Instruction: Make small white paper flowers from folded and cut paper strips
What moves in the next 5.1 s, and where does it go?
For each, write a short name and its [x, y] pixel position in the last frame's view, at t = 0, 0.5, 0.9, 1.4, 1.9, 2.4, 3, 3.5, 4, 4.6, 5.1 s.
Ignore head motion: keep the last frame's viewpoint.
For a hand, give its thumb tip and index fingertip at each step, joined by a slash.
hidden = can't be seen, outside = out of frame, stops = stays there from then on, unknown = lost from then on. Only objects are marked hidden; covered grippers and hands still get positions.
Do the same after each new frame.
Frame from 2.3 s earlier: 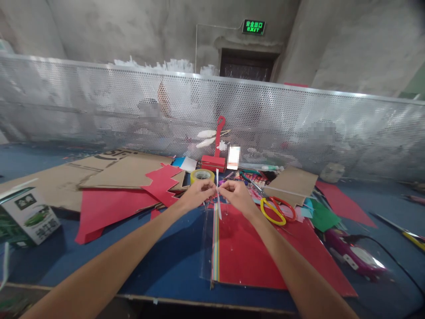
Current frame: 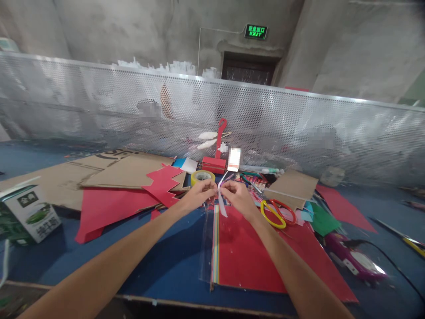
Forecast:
white paper strip: [220, 193] [219, 193] [221, 192] [220, 188] [218, 190] [216, 186] [206, 178] [216, 188] [222, 193] [222, 193] [219, 189]
white paper strip: hidden hidden hidden hidden hidden hidden [245, 179] [241, 214] stops
left hand: [220, 190]/[217, 193] [219, 189]/[214, 192] [218, 189]/[215, 186] [217, 190]/[216, 187] [224, 193]/[223, 184] [213, 188]/[216, 188] [205, 173]/[206, 175] [216, 184]/[215, 183] [221, 189]/[219, 186] [221, 191]/[217, 187] [219, 188]/[215, 182]
right hand: [220, 190]/[220, 192] [221, 189]/[220, 192] [223, 189]/[222, 190] [227, 185]/[227, 187] [221, 189]/[221, 192] [226, 187]/[227, 191] [246, 179]/[247, 183] [226, 190]/[227, 185] [221, 189]/[224, 187] [220, 190]/[226, 189] [220, 190]/[219, 191]

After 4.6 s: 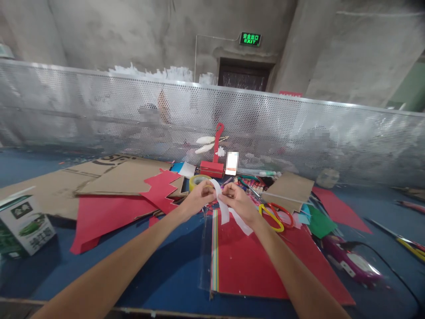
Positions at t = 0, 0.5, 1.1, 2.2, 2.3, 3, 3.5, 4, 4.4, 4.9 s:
white paper strip: [220, 198] [217, 194] [219, 200] [223, 197] [223, 198] [220, 197] [218, 197] [215, 190] [221, 184] [243, 181]
white paper strip: hidden hidden hidden hidden hidden hidden hidden hidden [201, 179] [193, 175]
left hand: [219, 196]/[215, 192] [218, 193]/[213, 188] [220, 194]/[213, 190] [217, 194]/[216, 190] [217, 193]/[216, 190] [218, 194]/[219, 197] [223, 199]/[220, 194] [211, 190]/[210, 191] [198, 179]/[196, 178] [195, 172]/[194, 174]
right hand: [218, 196]/[225, 194] [219, 195]/[218, 196] [220, 195]/[219, 198] [221, 195]/[221, 198] [221, 195]/[221, 197] [224, 194]/[224, 196] [221, 196]/[221, 199] [225, 194]/[225, 197] [232, 187]/[234, 189] [248, 178]/[249, 183]

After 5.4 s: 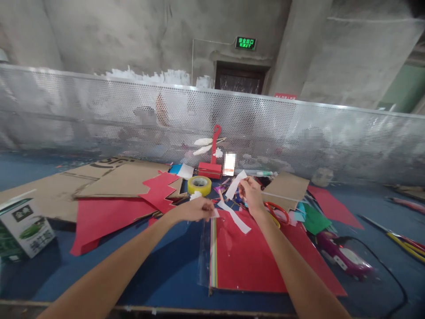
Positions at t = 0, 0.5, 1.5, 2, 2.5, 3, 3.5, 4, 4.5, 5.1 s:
white paper strip: [236, 183] [232, 187] [215, 198] [213, 197] [214, 202] [213, 204] [217, 202] [219, 202] [218, 195] [220, 193]
white paper strip: [205, 208] [204, 226] stops
left hand: [217, 216]/[212, 218] [212, 225]/[209, 223] [214, 195]/[213, 196] [212, 195]/[211, 194] [217, 205]/[215, 202] [213, 205]/[210, 206] [211, 204]/[210, 207] [213, 208]/[211, 208] [215, 206]/[213, 207] [217, 205]/[221, 197]
right hand: [240, 180]/[241, 184] [236, 181]/[238, 184] [217, 197]/[218, 200] [216, 197]/[219, 195] [214, 203]/[216, 198] [213, 203]/[215, 200] [217, 204]/[212, 203] [215, 201]/[215, 202] [218, 196]/[217, 198] [219, 194]/[221, 190]

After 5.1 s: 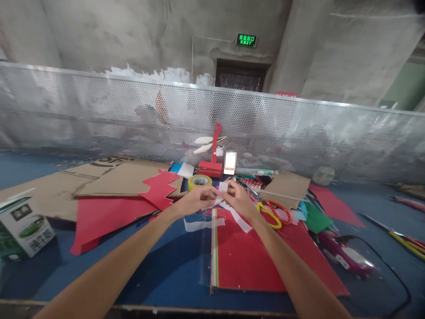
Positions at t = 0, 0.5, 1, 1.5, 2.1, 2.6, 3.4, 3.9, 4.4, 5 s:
white paper strip: [221, 191] [218, 193] [212, 196] [211, 202] [211, 201] [214, 201] [215, 202] [217, 201] [213, 200] [217, 197]
left hand: [217, 203]/[222, 195] [215, 198]/[218, 198] [213, 191]/[214, 190] [213, 195]/[217, 192] [213, 194]/[214, 194] [212, 195]/[214, 193] [211, 198]/[213, 198] [211, 199]/[211, 202] [212, 198]/[211, 201] [215, 195]/[211, 198]
right hand: [220, 192]/[221, 188] [218, 198]/[218, 189] [212, 202]/[212, 189] [213, 202]/[214, 191] [216, 202]/[214, 192] [213, 202]/[215, 200] [216, 199]/[215, 201] [213, 207]/[211, 199] [213, 199]/[213, 200] [214, 202]/[211, 195]

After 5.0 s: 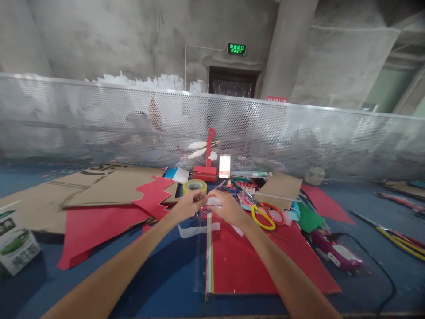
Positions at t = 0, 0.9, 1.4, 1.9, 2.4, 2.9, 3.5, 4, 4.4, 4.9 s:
right hand: [208, 207]/[206, 200] [214, 202]/[209, 202] [213, 203]/[207, 199] [210, 203]/[208, 203] stops

